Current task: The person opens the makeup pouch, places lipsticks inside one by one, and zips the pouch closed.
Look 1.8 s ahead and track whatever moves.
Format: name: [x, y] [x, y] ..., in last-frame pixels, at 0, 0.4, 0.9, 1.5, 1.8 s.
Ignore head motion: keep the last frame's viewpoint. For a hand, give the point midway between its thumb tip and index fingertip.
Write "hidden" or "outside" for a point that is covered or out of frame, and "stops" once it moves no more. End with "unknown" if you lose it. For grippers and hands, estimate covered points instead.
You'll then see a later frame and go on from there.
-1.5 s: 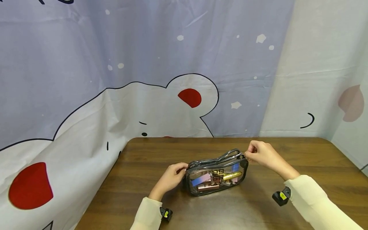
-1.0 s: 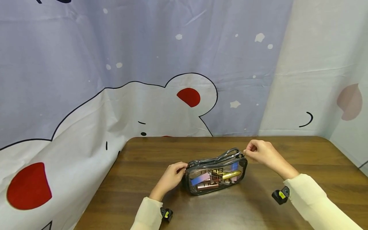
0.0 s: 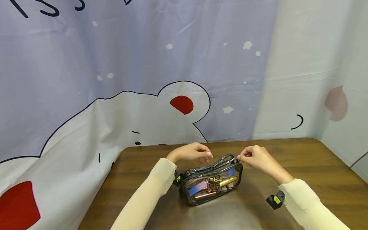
left hand: [210, 157] [213, 162] [220, 159] [222, 153] [227, 155]

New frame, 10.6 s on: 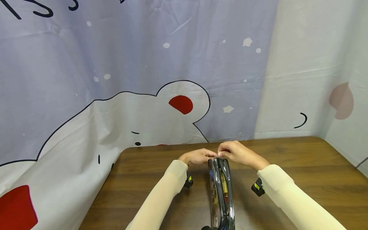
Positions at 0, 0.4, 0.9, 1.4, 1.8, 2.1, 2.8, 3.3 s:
clear makeup pouch with black trim: [222, 197] [221, 197] [223, 196] [223, 197] [223, 196] [222, 196] [218, 199] [213, 200]
left hand: [218, 160] [219, 163] [218, 163] [218, 163] [212, 153] [210, 155] [213, 157] [216, 155]
right hand: [218, 155] [217, 156] [217, 158] [217, 161] [217, 158] [219, 158] [219, 161] [221, 163]

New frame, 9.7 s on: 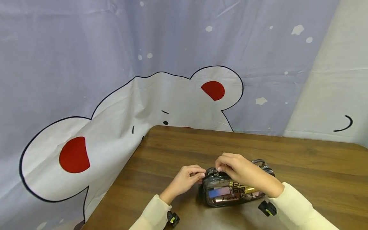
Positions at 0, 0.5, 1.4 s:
right hand: [216, 168] [207, 169] [206, 168]

